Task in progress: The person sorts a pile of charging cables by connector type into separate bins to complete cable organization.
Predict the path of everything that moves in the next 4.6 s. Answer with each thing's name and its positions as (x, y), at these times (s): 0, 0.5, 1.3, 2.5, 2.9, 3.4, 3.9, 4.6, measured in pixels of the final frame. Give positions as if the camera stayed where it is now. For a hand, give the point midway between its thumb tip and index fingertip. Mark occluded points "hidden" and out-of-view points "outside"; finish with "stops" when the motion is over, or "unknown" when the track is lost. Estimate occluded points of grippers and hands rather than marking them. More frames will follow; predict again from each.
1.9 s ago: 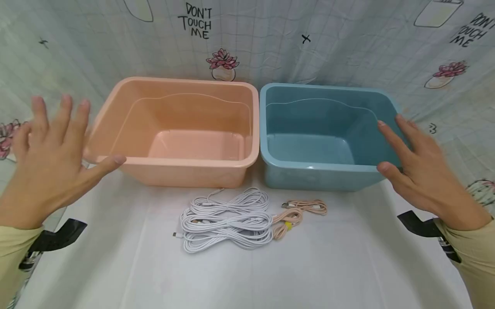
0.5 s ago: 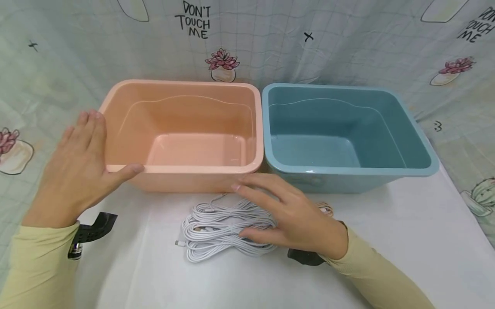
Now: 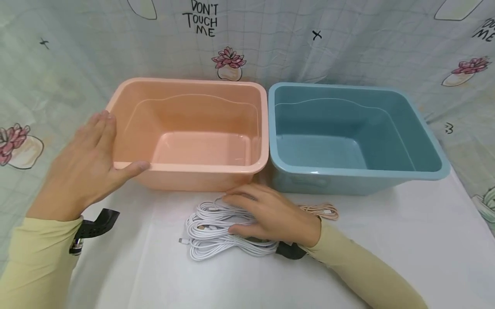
white coiled charging cable: (230, 227) (230, 227) (236, 229) (238, 232) (237, 232) (234, 229) (236, 223) (239, 216)
right hand: (223, 217) (222, 227) (230, 237) (229, 235) (231, 234) (229, 230) (232, 224) (237, 215)

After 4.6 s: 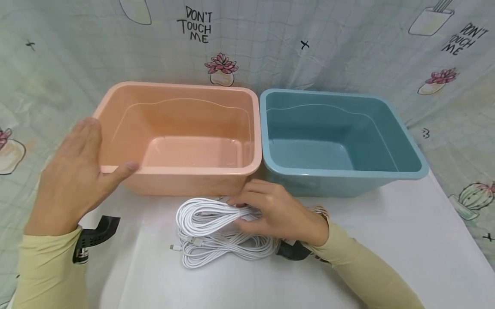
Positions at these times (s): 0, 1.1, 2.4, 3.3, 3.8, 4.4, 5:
white coiled charging cable: (233, 213) (232, 200) (217, 145) (194, 94) (188, 90) (187, 97) (190, 109)
right hand: (231, 214) (237, 204) (221, 150) (196, 99) (187, 92) (181, 99) (186, 111)

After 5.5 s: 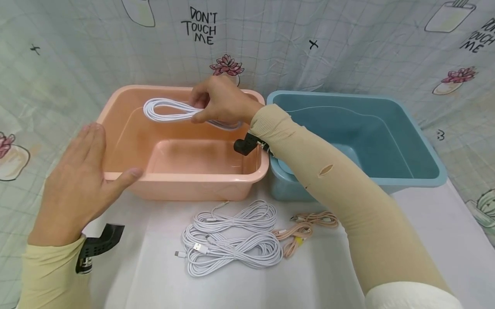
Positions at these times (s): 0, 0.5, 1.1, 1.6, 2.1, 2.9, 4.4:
white coiled charging cable: (193, 113) (203, 148) stops
right hand: (189, 115) (186, 115) (181, 120) (188, 146) (197, 198) (226, 248) (229, 262)

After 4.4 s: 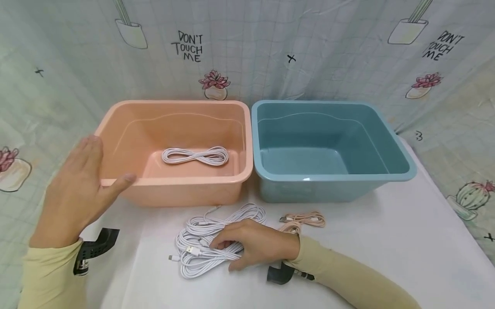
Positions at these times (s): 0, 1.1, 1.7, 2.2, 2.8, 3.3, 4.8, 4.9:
white coiled USB cable: (227, 253) (227, 252) (225, 248) (225, 247) (226, 250) (227, 248) (224, 217) (224, 215)
right hand: (218, 260) (220, 256) (221, 252) (223, 251) (223, 255) (225, 251) (231, 215) (231, 213)

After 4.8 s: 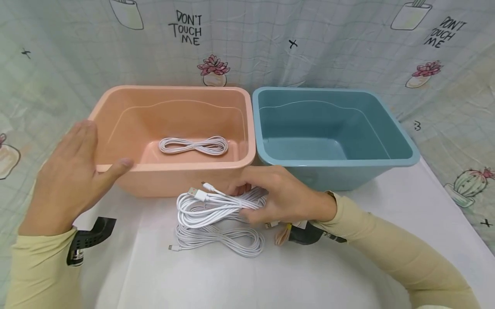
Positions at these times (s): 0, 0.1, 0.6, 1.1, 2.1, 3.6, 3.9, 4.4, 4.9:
white coiled USB cable: (228, 205) (228, 204) (227, 193) (222, 179) (213, 136) (177, 93) (180, 96) (187, 102) (194, 121)
right hand: (235, 203) (236, 201) (234, 191) (228, 176) (216, 133) (175, 92) (177, 94) (181, 101) (184, 99)

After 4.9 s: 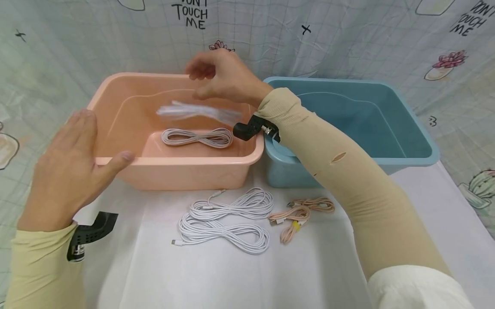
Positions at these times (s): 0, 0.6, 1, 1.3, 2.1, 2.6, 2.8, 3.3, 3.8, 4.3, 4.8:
white coiled USB cable: (199, 112) (205, 149) stops
right hand: (188, 89) (181, 89) (178, 86) (177, 91) (187, 140) (196, 171) (202, 184) (215, 212) (222, 231) (229, 220) (230, 218)

